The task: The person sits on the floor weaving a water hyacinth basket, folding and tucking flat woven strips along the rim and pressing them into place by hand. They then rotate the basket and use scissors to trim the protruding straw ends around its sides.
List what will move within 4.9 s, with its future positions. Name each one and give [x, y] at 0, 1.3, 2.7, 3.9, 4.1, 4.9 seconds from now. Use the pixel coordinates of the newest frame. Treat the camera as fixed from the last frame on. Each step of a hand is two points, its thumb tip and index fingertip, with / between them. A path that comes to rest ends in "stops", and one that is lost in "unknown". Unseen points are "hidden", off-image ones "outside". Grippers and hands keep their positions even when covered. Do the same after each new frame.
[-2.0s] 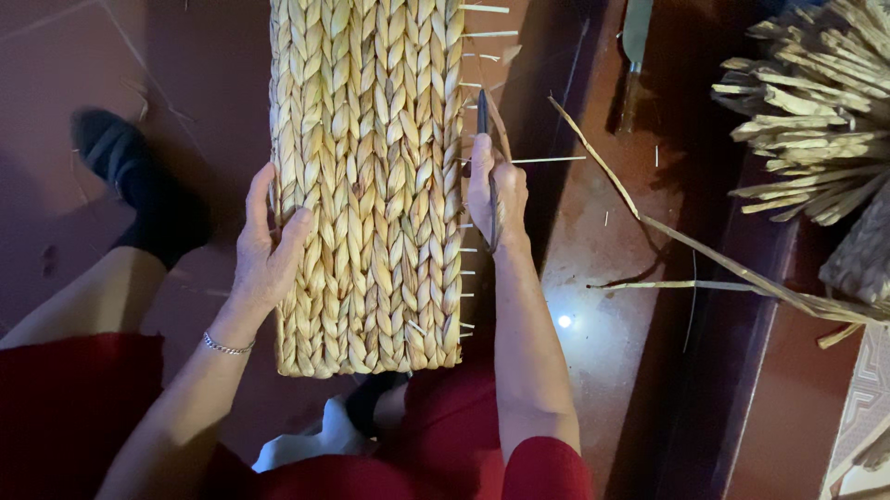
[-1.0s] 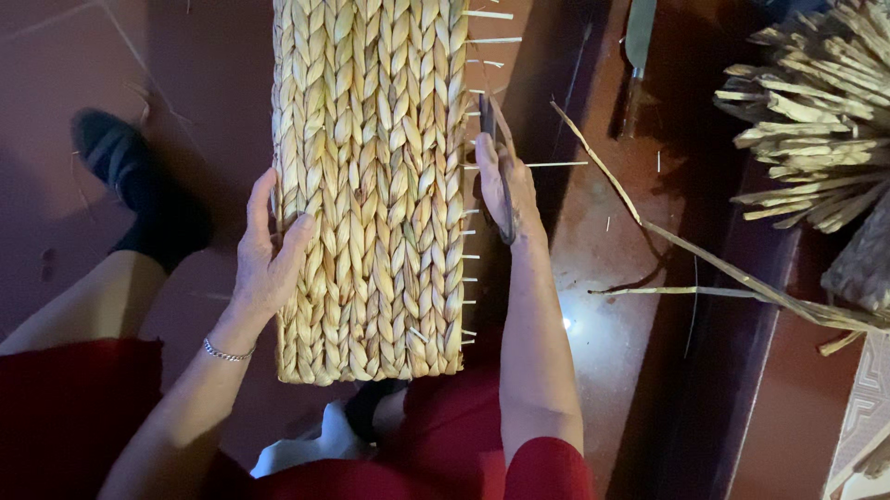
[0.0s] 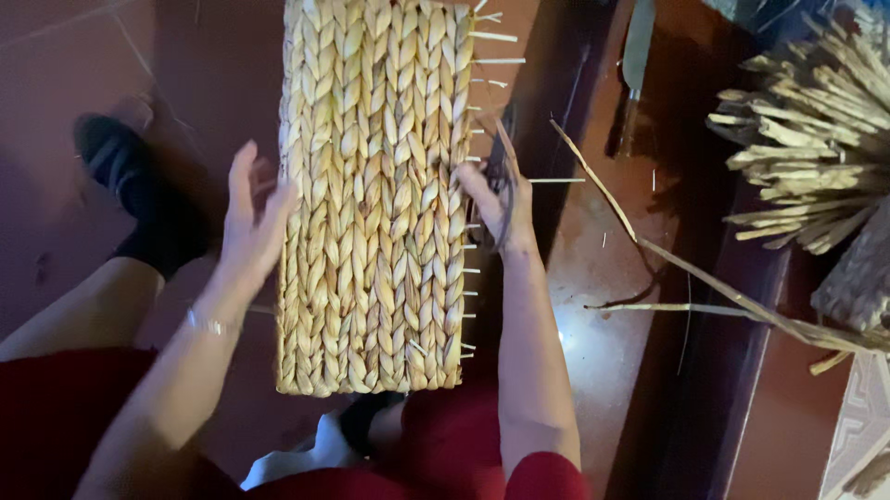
woven water hyacinth basket: [373, 197] [293, 172] [288, 184] stops
dark metal scissors: [501, 181] [483, 298] [489, 335] [454, 266] [466, 281] [472, 273]
left hand: [300, 179]/[256, 136] [252, 276]/[192, 206] [242, 256]/[153, 159] [245, 246]/[161, 143] stops
right hand: [465, 169]/[475, 167] [460, 288]/[463, 284] [499, 345]/[459, 302] [441, 277]/[440, 256] [454, 301]/[447, 258] [465, 282]/[450, 264]

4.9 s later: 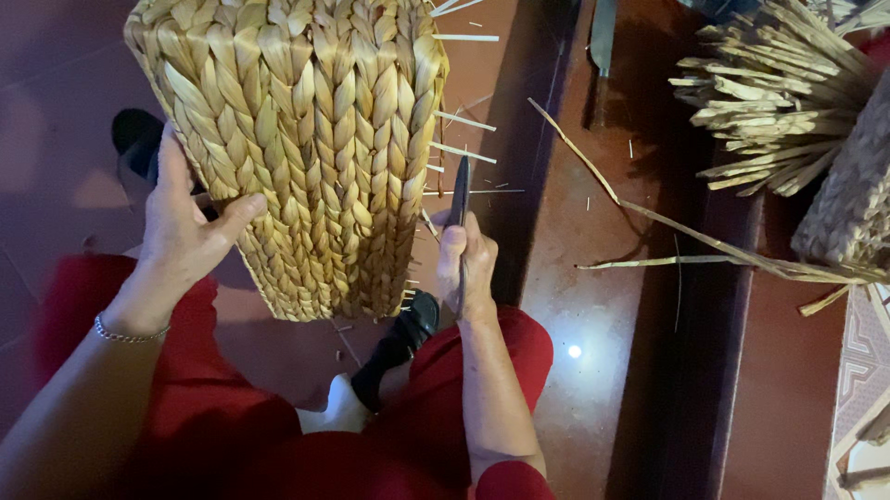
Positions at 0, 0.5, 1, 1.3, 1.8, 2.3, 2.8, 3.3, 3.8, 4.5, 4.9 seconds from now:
woven water hyacinth basket: [299, 142] [303, 141] [305, 142] [307, 144] [308, 145] [301, 149] [286, 174] [286, 224] [290, 239] stops
dark metal scissors: [459, 222] [450, 210] [453, 205] [463, 212] [459, 191] [470, 207] [440, 319] [467, 405] [446, 416] [453, 387] [452, 394]
left hand: [258, 202]/[190, 108] [262, 200]/[190, 111] [263, 201]/[195, 115] [265, 208]/[191, 119] [267, 214]/[195, 127] [249, 218]/[194, 131] [160, 247]/[155, 174] [210, 339]/[166, 244] [217, 340]/[171, 244] [215, 342]/[171, 245] [218, 344]/[175, 251]
right hand: [451, 225]/[441, 220] [425, 220]/[447, 187] [443, 206]/[439, 201] [444, 228]/[449, 195] [448, 195]/[449, 178] [447, 208]/[446, 205] [404, 318]/[412, 304] [438, 421]/[449, 362] [425, 424]/[442, 360] [439, 392]/[441, 368] [417, 413]/[456, 342]

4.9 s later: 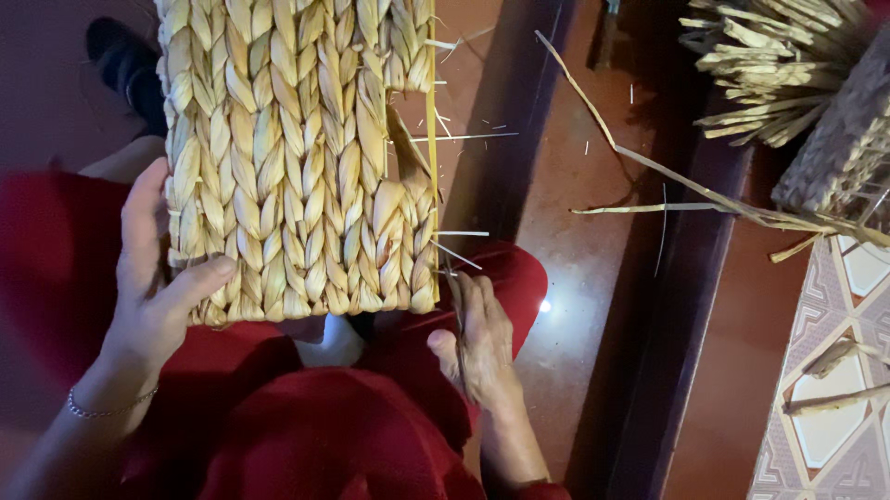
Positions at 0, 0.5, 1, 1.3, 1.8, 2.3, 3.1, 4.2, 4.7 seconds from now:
woven water hyacinth basket: [299, 156] [302, 160] [301, 159] [296, 158] [285, 143] [282, 147] [291, 143] [291, 143] [193, 138]
dark metal scissors: [458, 319] [467, 324] [475, 308] [493, 288] [470, 273] [445, 270] [454, 270] [448, 275] [432, 230]
left hand: [224, 262]/[171, 162] [227, 270]/[173, 164] [229, 273]/[173, 171] [208, 262]/[134, 159] [437, 276]/[453, 253] [449, 228]/[453, 223] [432, 200]/[432, 206] [181, 156]/[149, 106] [71, 171]/[20, 102]
right hand: [425, 335]/[460, 273] [455, 328]/[453, 314] [439, 328]/[479, 275] [460, 303]/[500, 255] [431, 275]/[472, 237] [419, 275]/[457, 249] [427, 290]/[455, 250] [438, 275]/[440, 275] [412, 219]/[405, 227]

